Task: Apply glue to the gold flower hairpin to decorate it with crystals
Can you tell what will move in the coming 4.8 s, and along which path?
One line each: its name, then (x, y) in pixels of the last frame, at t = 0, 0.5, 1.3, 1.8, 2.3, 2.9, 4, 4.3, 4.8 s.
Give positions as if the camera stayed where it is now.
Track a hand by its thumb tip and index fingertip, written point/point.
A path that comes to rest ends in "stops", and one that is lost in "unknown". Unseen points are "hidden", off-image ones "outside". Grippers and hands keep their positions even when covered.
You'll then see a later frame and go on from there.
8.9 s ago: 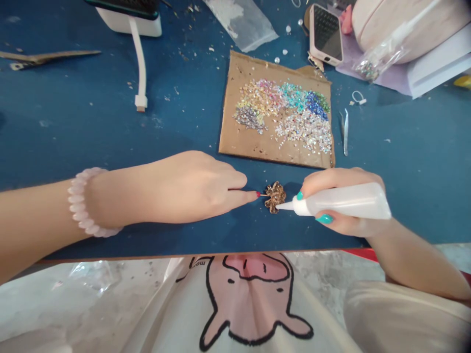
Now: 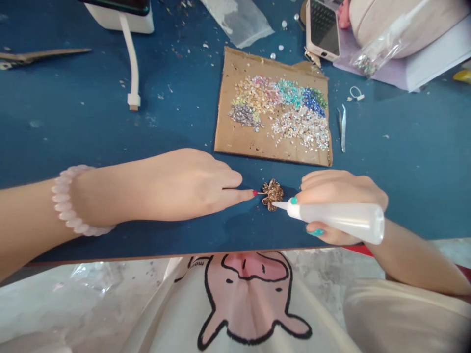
gold flower hairpin: (272, 194) (271, 194) (271, 194) (269, 194) (253, 179) (263, 164) (267, 165) (266, 164) (255, 155)
white glue bottle: (335, 218) (340, 215) (340, 208) (397, 157) (410, 139) (422, 134) (389, 190) (381, 200) (392, 213)
right hand: (297, 227)/(299, 213) (302, 224)/(301, 215) (303, 215)/(301, 208) (399, 163)/(348, 158) (465, 120)/(374, 136) (459, 124)/(387, 121) (372, 196)/(346, 179) (353, 210)/(346, 183) (382, 274)/(348, 196)

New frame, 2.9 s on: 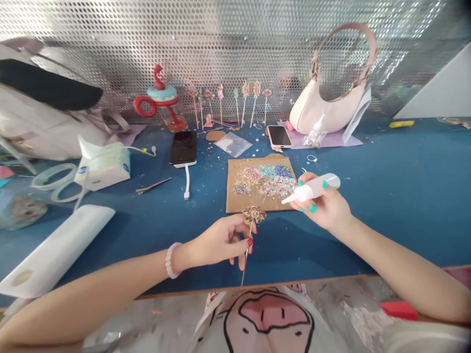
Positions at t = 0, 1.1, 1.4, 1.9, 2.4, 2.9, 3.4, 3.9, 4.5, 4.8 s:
white glue bottle: (314, 188) (309, 218) (306, 224) (302, 229) (299, 229) (299, 231) (297, 234) stops
left hand: (253, 244)/(252, 235) (254, 244)/(246, 239) (255, 244)/(246, 238) (259, 234)/(245, 233) (258, 236)/(246, 244) (257, 240)/(248, 239) (257, 241)/(245, 241) stops
right hand: (319, 184)/(302, 184) (301, 222)/(292, 216) (297, 232)/(288, 218) (304, 261)/(285, 224) (291, 240)/(283, 218) (290, 240)/(284, 226) (286, 241)/(278, 227) (285, 241)/(275, 228) (285, 240)/(278, 230) (285, 241)/(279, 231)

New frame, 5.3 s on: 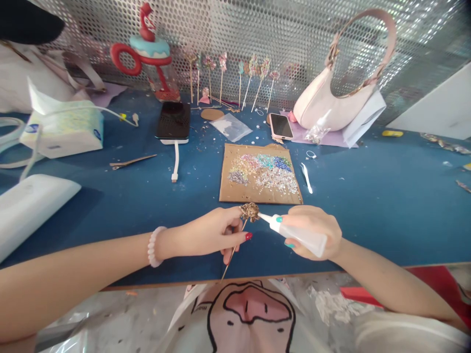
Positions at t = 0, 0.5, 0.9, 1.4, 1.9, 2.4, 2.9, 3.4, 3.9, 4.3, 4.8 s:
gold flower hairpin: (249, 213) (249, 213) (249, 213) (249, 213) (249, 213) (249, 213) (246, 207) (229, 196) (225, 193) (225, 191) (230, 189)
white glue bottle: (298, 234) (297, 239) (296, 241) (296, 242) (296, 243) (299, 240) (312, 223) (316, 198) (314, 177) (320, 160) (322, 155)
left hand: (251, 235)/(238, 235) (252, 235)/(238, 236) (251, 236)/(238, 236) (250, 237)/(238, 236) (250, 237)/(238, 237) (249, 237)/(238, 236) (253, 230)/(242, 229) (247, 217)/(240, 225) (244, 211)/(242, 227) (242, 209)/(240, 225) (244, 212)/(240, 222)
right hand: (286, 236)/(281, 227) (283, 241)/(276, 229) (283, 247)/(276, 231) (283, 248)/(276, 233) (283, 250)/(275, 233) (286, 243)/(278, 229) (298, 226)/(295, 213) (294, 206)/(302, 186) (342, 170)/(308, 166) (320, 166)/(319, 156) (313, 165)/(320, 154)

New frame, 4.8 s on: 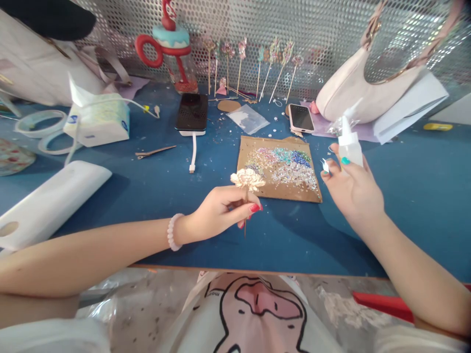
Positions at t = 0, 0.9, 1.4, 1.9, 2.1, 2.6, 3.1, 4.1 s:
gold flower hairpin: (247, 181) (256, 184) (251, 181) (253, 186) stops
white glue bottle: (350, 149) (350, 150) (371, 143) (345, 153) stops
right hand: (339, 160)/(348, 148) (351, 155)/(340, 151) (352, 148)/(362, 140) (334, 163)/(339, 153) (339, 167)/(343, 152) (343, 163)/(334, 155) (334, 156)/(333, 151) (373, 141)/(372, 138)

